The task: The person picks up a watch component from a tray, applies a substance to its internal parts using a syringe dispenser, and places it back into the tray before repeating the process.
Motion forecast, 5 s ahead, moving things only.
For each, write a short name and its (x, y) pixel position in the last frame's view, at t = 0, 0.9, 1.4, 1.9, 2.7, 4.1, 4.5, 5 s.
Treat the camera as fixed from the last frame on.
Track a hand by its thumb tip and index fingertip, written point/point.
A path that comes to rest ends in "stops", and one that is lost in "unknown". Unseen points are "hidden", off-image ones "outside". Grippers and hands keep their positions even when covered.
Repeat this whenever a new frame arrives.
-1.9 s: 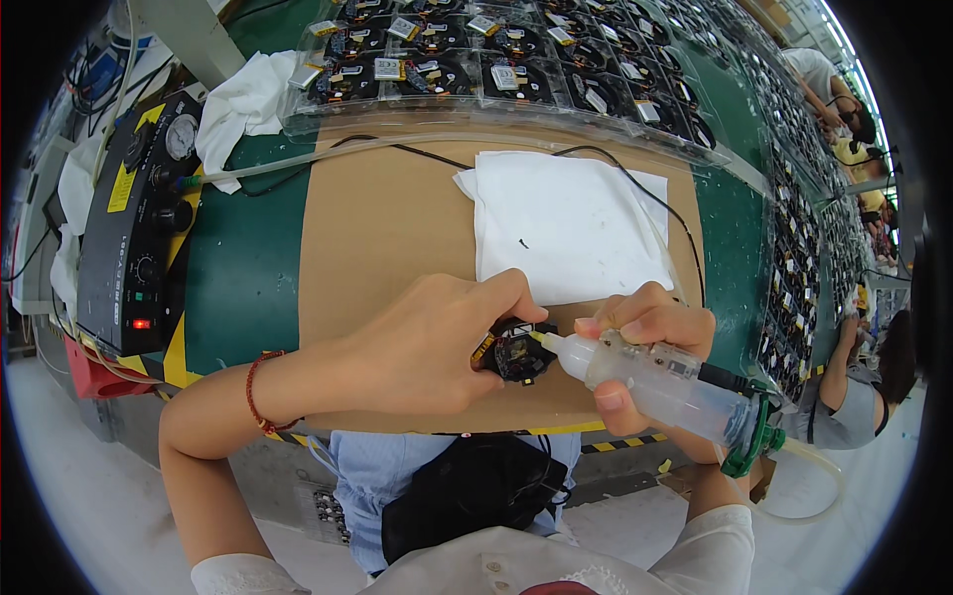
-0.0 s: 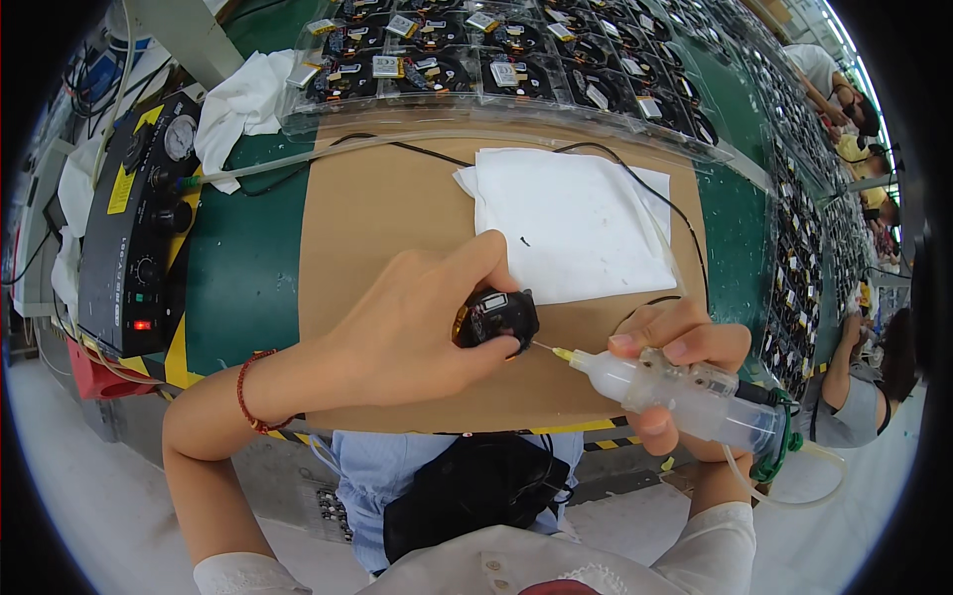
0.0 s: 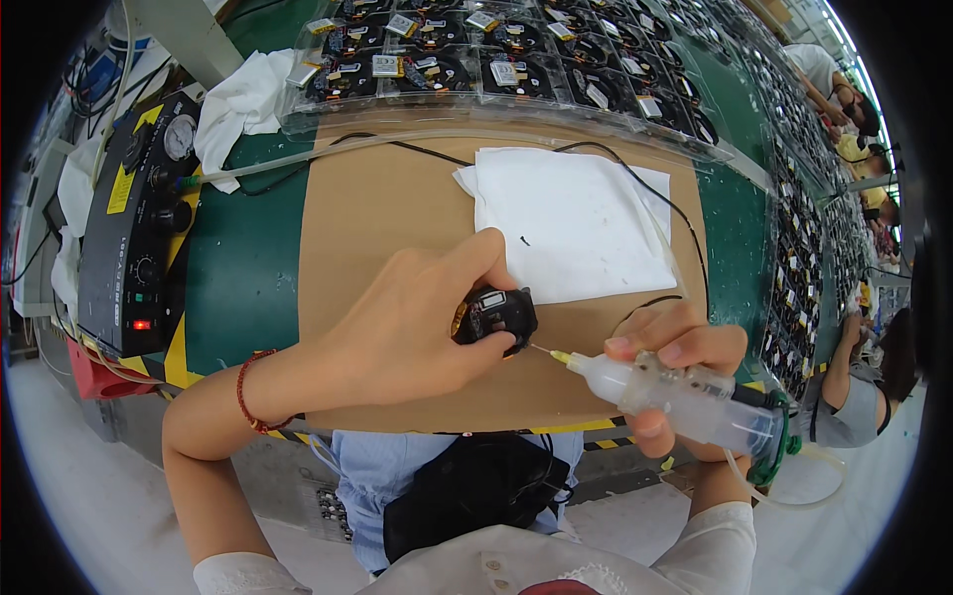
clear syringe dispenser with green cap: (679, 400) (629, 422) (627, 423) (635, 420) stops
right hand: (616, 440)/(674, 354) (547, 431)/(581, 374) (544, 431)/(579, 378) (549, 427)/(594, 363) (550, 428)/(583, 374) (550, 432)/(596, 358) (554, 425)/(588, 369) (549, 426)/(583, 377)

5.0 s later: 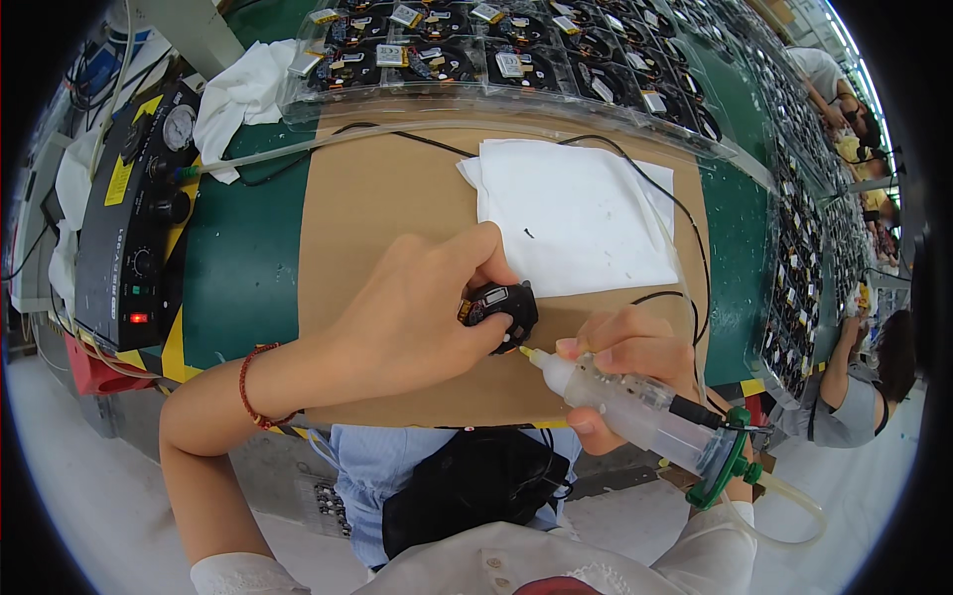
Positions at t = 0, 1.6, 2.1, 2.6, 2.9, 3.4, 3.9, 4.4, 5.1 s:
clear syringe dispenser with green cap: (639, 412) (655, 388) (655, 386) (651, 388) (652, 389) (653, 391) (695, 300) (646, 276) (635, 276)
black round watch component: (502, 314) (501, 317) (502, 315) (501, 316) (502, 317) (502, 316) (525, 301) outside outside
left hand: (500, 320)/(493, 284) (500, 319)/(494, 287) (499, 319)/(496, 286) (500, 319)/(496, 286) (498, 321)/(498, 284) (498, 317)/(495, 284) (483, 335)/(499, 238) outside outside
right hand: (553, 420)/(588, 371) (566, 390)/(628, 317) (563, 390)/(626, 316) (557, 391)/(618, 316) (560, 389)/(620, 318) (561, 390)/(616, 318) (629, 281)/(676, 245) (591, 266)/(630, 235) (573, 270)/(621, 229)

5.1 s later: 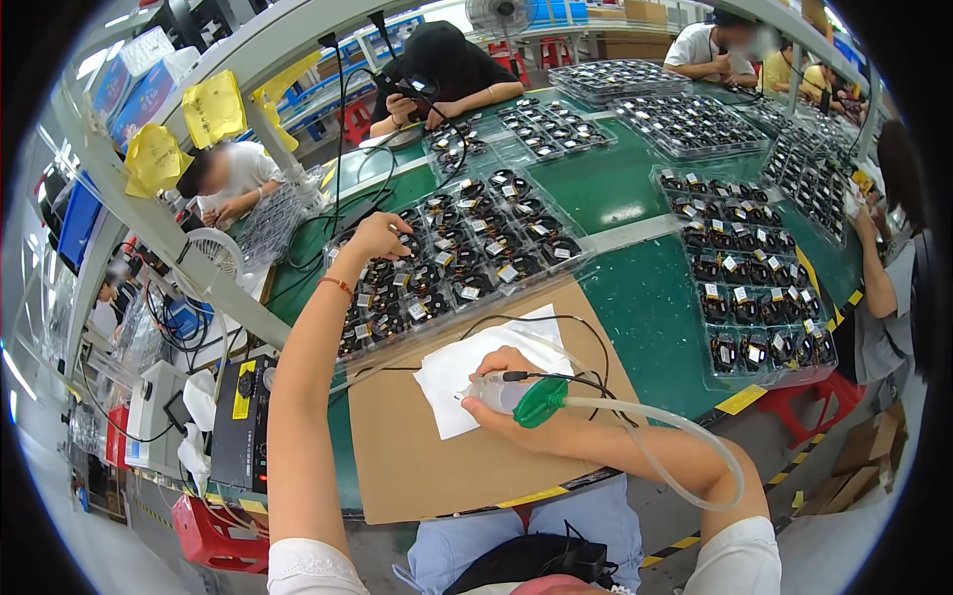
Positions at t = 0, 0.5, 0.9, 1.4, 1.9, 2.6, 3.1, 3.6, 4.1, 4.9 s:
clear syringe dispenser with green cap: (509, 394) (507, 398) (504, 402) (502, 408) (504, 406) (489, 433) (521, 419) (517, 436) (505, 474) (500, 494)
black round watch component: hidden hidden hidden (403, 221) (397, 213) (459, 435) (470, 456) (473, 453) (475, 452) (477, 447)
left hand: (406, 254)/(406, 235) (393, 254)/(410, 238) (394, 248)/(400, 238) (411, 238)/(393, 235) (397, 221)/(380, 226) (453, 432)/(436, 424) (462, 456)/(465, 430) (472, 477)/(468, 435) (476, 474)/(459, 439) (475, 471)/(463, 432)
right hand: (465, 408)/(481, 375) (465, 412)/(479, 377) (464, 416)/(478, 382) (462, 417)/(475, 384) (464, 412)/(478, 383) (452, 437)/(449, 400) (480, 406)/(474, 380) (496, 473)/(504, 404) (483, 498)/(473, 445) (477, 508)/(481, 469)

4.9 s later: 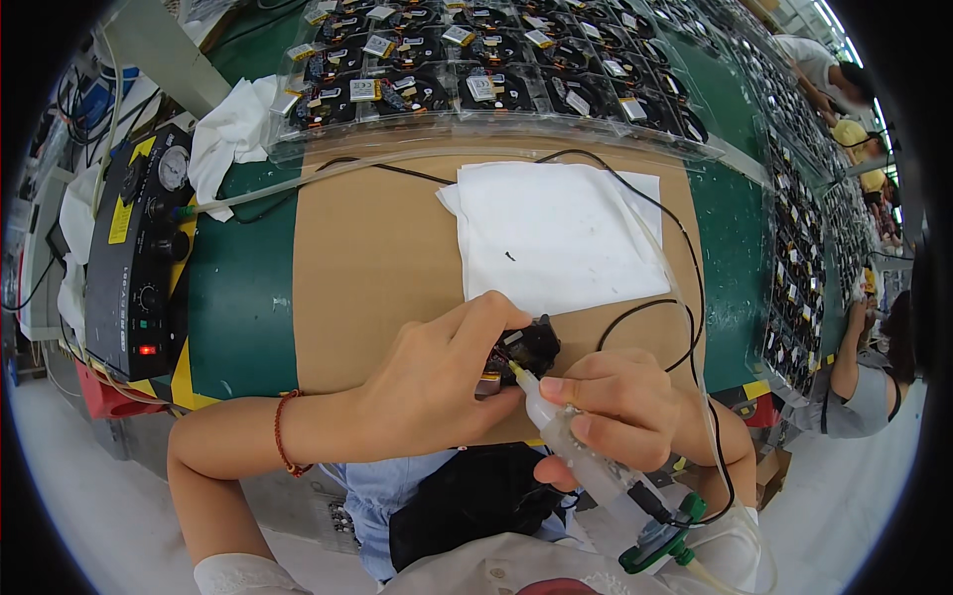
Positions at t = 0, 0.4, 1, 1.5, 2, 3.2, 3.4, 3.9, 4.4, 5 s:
clear syringe dispenser with green cap: (596, 466) (594, 466) (590, 462) (586, 460) (591, 461) (635, 420) (643, 421) (653, 402) (663, 393) (665, 390)
left hand: (506, 384)/(513, 322) (507, 385)/(509, 324) (510, 386)/(501, 323) (523, 387)/(503, 320) (523, 389)/(503, 321) (521, 392)/(499, 322) (521, 394)/(502, 324) (524, 395)/(499, 322) (520, 395)/(499, 321) (516, 393)/(499, 323)

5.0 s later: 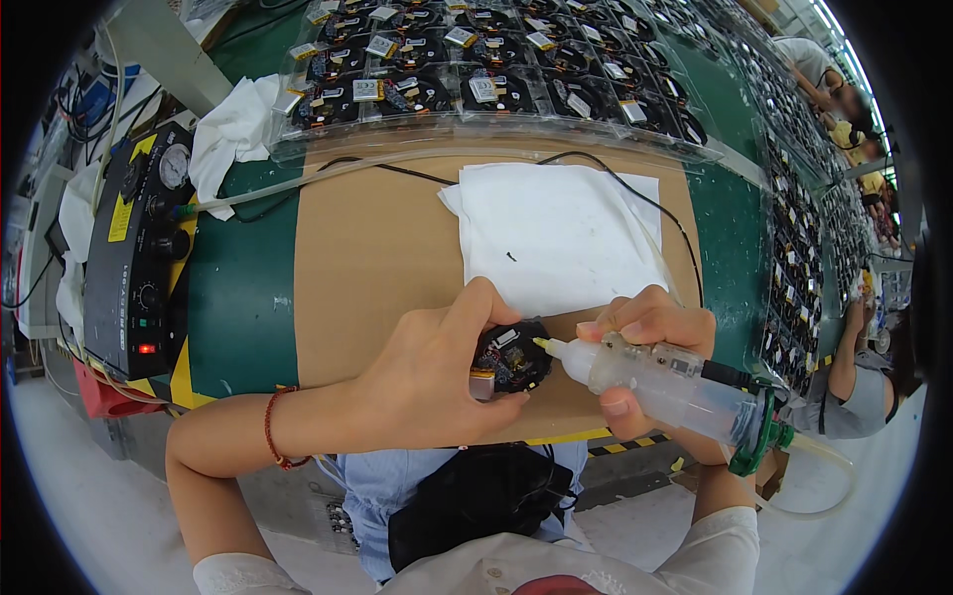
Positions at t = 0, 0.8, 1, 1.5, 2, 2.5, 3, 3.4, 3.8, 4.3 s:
clear syringe dispenser with green cap: (667, 390) (665, 391) (663, 394) (660, 395) (654, 403) (651, 406) (657, 402) (660, 398) (701, 318) (684, 205)
black round watch component: (514, 356) (514, 360) (514, 361) (512, 364) (512, 363) (513, 363) (513, 363) (508, 361) (497, 347) (487, 331)
left hand: (518, 393)/(503, 323) (511, 390)/(507, 323) (508, 390)/(507, 325) (505, 392)/(509, 330) (505, 395)/(508, 330) (505, 393)/(506, 329) (507, 393)/(501, 328) (506, 392)/(501, 326) (501, 392)/(492, 310) (489, 383)/(487, 291)
right hand: (580, 419)/(638, 330) (581, 423)/(638, 333) (576, 427)/(633, 334) (573, 429)/(631, 337) (562, 437)/(621, 342) (559, 435)/(618, 341) (571, 432)/(629, 340) (571, 429)/(626, 338) (619, 308)/(662, 254) (660, 184)/(658, 186)

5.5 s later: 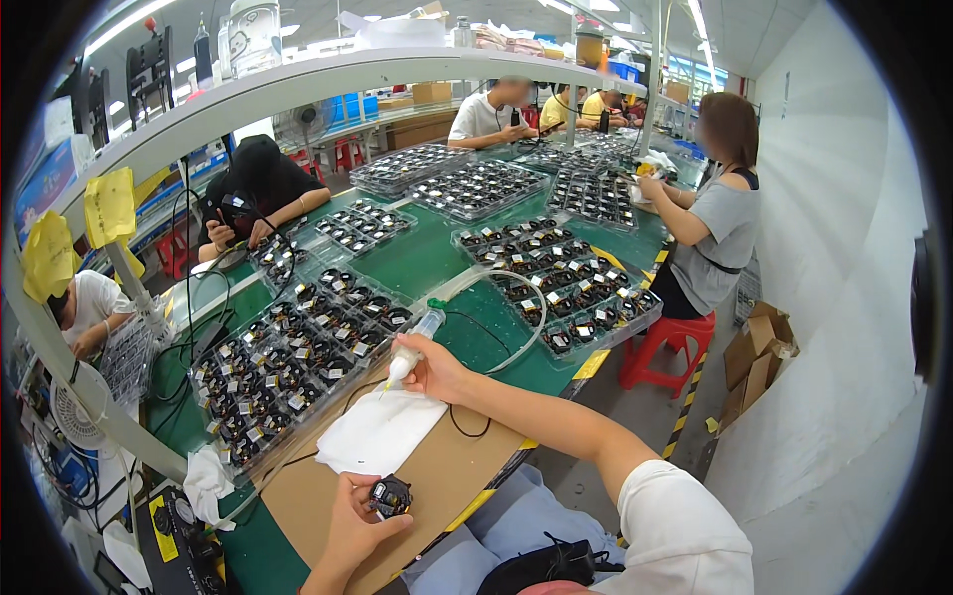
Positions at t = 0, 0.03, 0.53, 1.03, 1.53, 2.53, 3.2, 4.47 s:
clear syringe dispenser with green cap: (415, 339) (415, 340) (413, 347) (421, 354) (422, 398) (424, 481) (427, 482) (439, 480)
left hand: (412, 520)/(374, 482) (413, 520)/(375, 482) (400, 508)/(375, 483) (390, 502)/(371, 484) (383, 507)/(366, 489) stops
right hand: (400, 336)/(398, 350) (400, 336)/(398, 350) (400, 338)/(396, 352) (402, 350)/(398, 361) (396, 414)/(398, 392) (421, 521)/(395, 473) (426, 523)/(397, 477) (424, 519)/(413, 483)

